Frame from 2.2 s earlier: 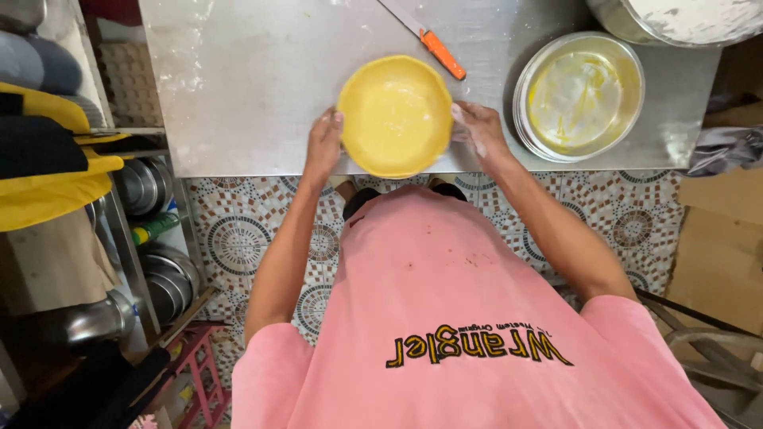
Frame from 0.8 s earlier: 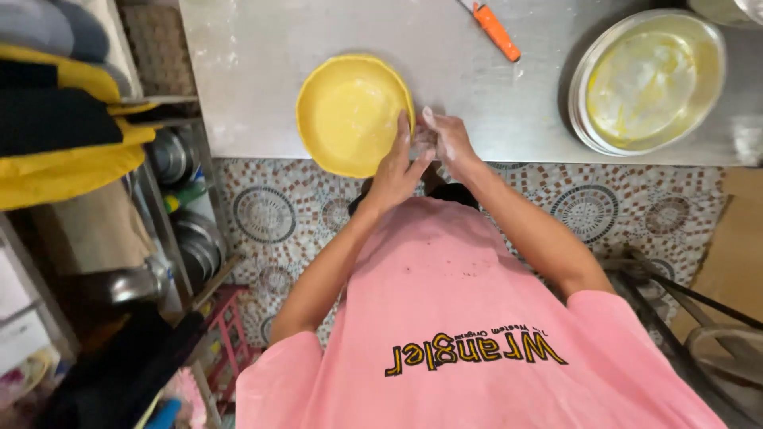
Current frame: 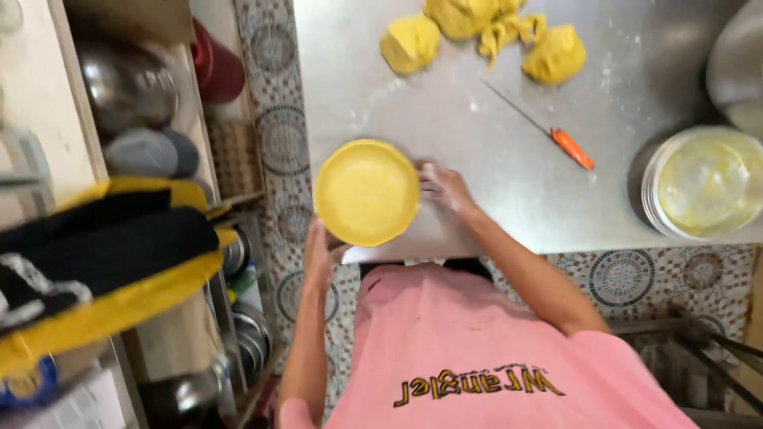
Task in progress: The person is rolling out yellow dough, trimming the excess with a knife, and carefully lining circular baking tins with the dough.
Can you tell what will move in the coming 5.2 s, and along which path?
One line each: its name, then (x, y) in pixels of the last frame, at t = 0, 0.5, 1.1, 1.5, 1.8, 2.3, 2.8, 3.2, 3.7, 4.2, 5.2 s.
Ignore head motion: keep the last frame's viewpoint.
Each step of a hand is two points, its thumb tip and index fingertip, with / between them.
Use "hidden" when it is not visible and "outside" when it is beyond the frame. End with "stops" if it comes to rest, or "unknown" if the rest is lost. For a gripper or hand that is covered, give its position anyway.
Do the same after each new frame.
round tin lined with yellow dough: (367, 192) outside outside outside outside stops
round piece of yellow dough: (410, 44) (410, 44) (410, 71) (449, 222) (454, 225) (488, 188) (498, 191) (445, 212) (426, 215) (433, 201) (457, 208)
left hand: (318, 215)/(325, 205) (263, 5)/(267, 9) (433, 79)/(406, 48) (444, 197)/(432, 202) (474, 225)/(465, 199) (495, 156)/(479, 153) (493, 166)/(485, 158) (417, 222)/(396, 204) (359, 239)/(348, 222) (340, 249)/(332, 235) (436, 214)/(422, 211)
right hand: (428, 164)/(425, 166) (448, 168)/(446, 167) (553, 312)/(541, 312) (579, 253)/(571, 241) (516, 244)/(513, 231) (519, 205)/(525, 182) (496, 139)/(484, 156) (440, 195)/(441, 169) (399, 212)/(393, 168) (382, 215)/(382, 169) outside

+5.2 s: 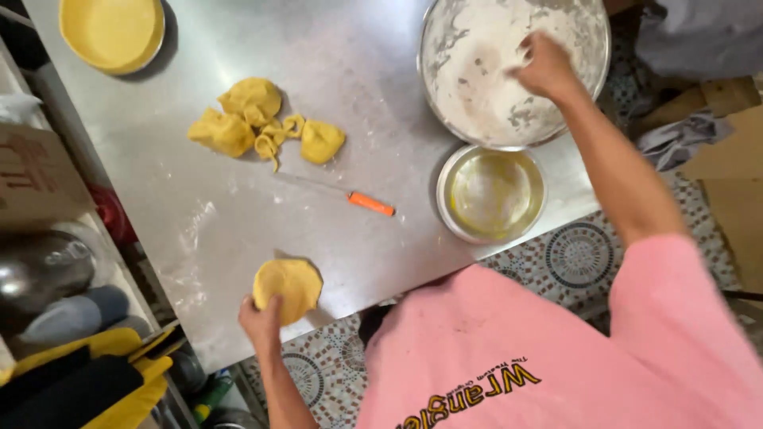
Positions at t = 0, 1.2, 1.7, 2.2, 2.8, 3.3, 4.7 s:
round piece of yellow dough: (287, 290) (285, 254) (263, 272) (259, 276) (285, 265) (268, 305) (240, 297)
strips of yellow dough trimmings: (277, 136) (277, 136) (277, 136) (277, 136) (275, 144) (279, 157) hidden
left hand: (277, 299)/(270, 298) (277, 261)/(265, 264) (288, 300)/(271, 281) (215, 394)/(208, 380) (281, 272)/(266, 270) (263, 312)/(251, 308) (219, 303)/(208, 289)
right hand: (506, 62)/(520, 40) (266, 233)/(254, 238) (263, 239)/(255, 242) (265, 308)/(260, 282) (276, 170)/(283, 137) (272, 161)/(277, 143) (248, 277)/(244, 277)

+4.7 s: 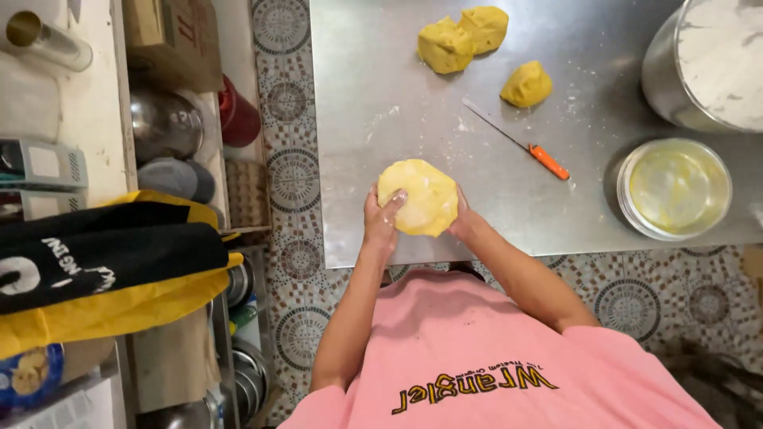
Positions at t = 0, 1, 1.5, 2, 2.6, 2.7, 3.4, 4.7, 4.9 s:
round piece of yellow dough: (417, 197) (402, 186) (410, 196) (402, 202) (395, 207) (393, 196) (388, 191) (411, 189) (385, 181)
left hand: (407, 191)/(391, 177) (403, 171)/(373, 167) (385, 173)/(383, 162) (428, 212)/(387, 181) (398, 172)/(399, 167) (396, 166)/(396, 160) (412, 189)/(385, 164) (397, 170)/(389, 150) (351, 164)/(340, 146)
right hand: (432, 180)/(419, 181) (404, 178)/(402, 166) (434, 185)/(430, 164) (394, 239)/(398, 213) (364, 194)/(365, 167) (367, 174)/(366, 146) (385, 214)/(383, 188) (407, 208)/(408, 200) (374, 194)/(381, 179)

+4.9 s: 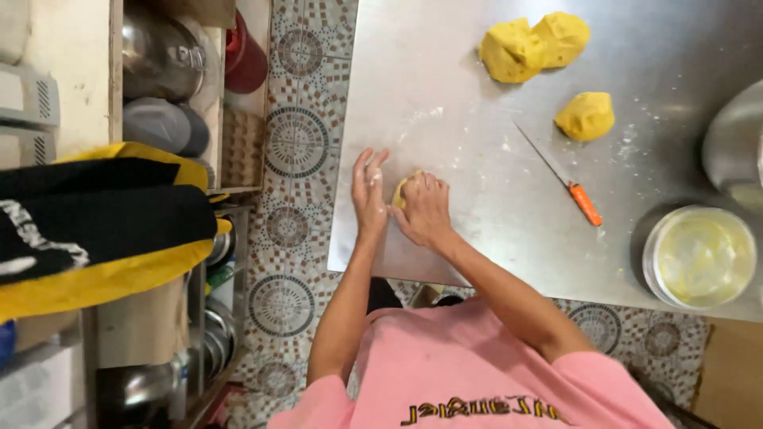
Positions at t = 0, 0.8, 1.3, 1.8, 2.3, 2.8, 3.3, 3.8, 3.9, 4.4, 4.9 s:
round piece of yellow dough: (412, 193) (438, 221) (482, 230) (463, 244) (460, 225) (447, 220) (447, 223) (451, 221) (450, 222) (468, 237) (457, 214)
left hand: (380, 170)/(372, 146) (425, 229)/(403, 204) (474, 226)/(448, 196) (472, 220)/(462, 213) (461, 216)/(442, 189) (448, 206)/(458, 176) (454, 186)/(465, 155) (466, 218)/(456, 187) (467, 222)/(450, 204) (466, 231)/(447, 219) (468, 212)/(482, 184)
right hand: (397, 204)/(408, 190) (440, 258)/(439, 228) (482, 231)/(493, 201) (482, 219)/(477, 213) (469, 210)/(465, 188) (423, 216)/(425, 187) (424, 195)/(436, 153) (499, 196)/(505, 178) (505, 218)/(510, 203) (475, 202)/(477, 209) (442, 219)/(450, 179)

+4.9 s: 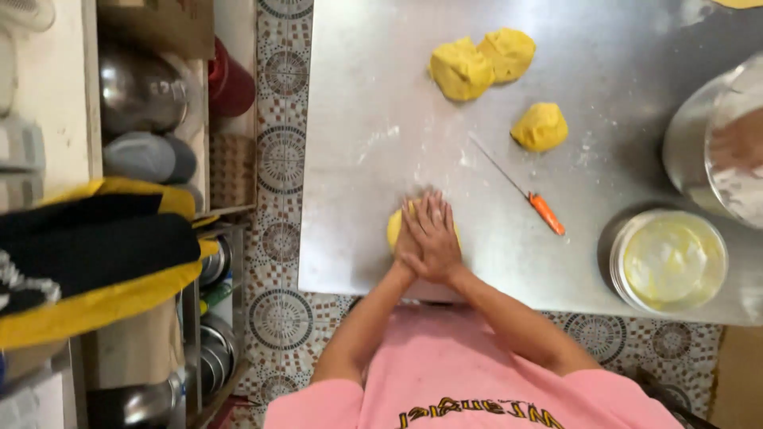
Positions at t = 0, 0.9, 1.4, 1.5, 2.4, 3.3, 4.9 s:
round piece of yellow dough: (420, 235) (426, 238) (429, 230) (431, 224) outside outside (452, 213)
left hand: (435, 230)/(445, 203) (443, 209)/(448, 181) (435, 238)/(446, 211) (436, 237)/(443, 207) outside (460, 334)/(439, 322) (460, 216)/(447, 199)
right hand: (402, 242)/(407, 203) (407, 216)/(411, 174) (405, 240)/(409, 205) (410, 236)/(417, 207) outside outside (486, 209)/(485, 187)

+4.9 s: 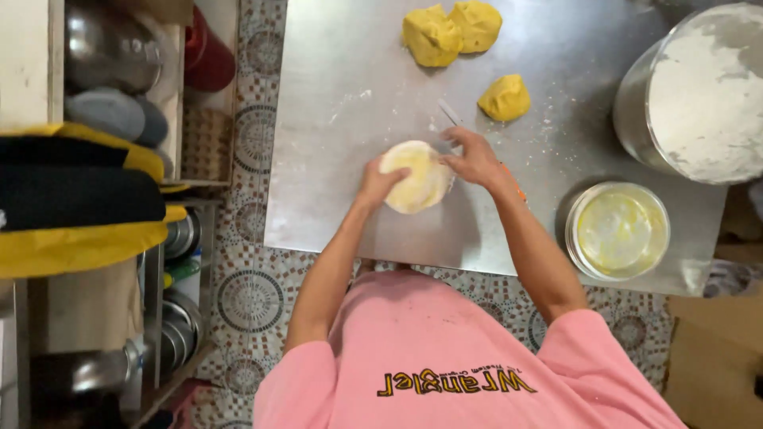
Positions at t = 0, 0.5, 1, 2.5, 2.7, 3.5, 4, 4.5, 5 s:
round piece of yellow dough: (416, 176) (384, 184) (384, 184) (384, 184) (384, 184) (375, 142) (352, 82) stops
knife with orange handle: (483, 149) (535, 155) hidden (498, 141) stops
greased round metal tin: (620, 230) (620, 230) (620, 230) (620, 230) (620, 230) (624, 225) (429, 205) (435, 200) (435, 200)
left hand: (425, 182)/(413, 167) (223, 151)/(207, 136) (3, 34)/outside (402, 210)/(413, 203) (458, 217)/(468, 206) (372, 137)/(366, 127) (456, 155)/(466, 139) (509, 160)/(531, 134) (520, 167)/(535, 147)
right hand: (448, 174)/(448, 152) (523, 171)/(521, 162) unknown

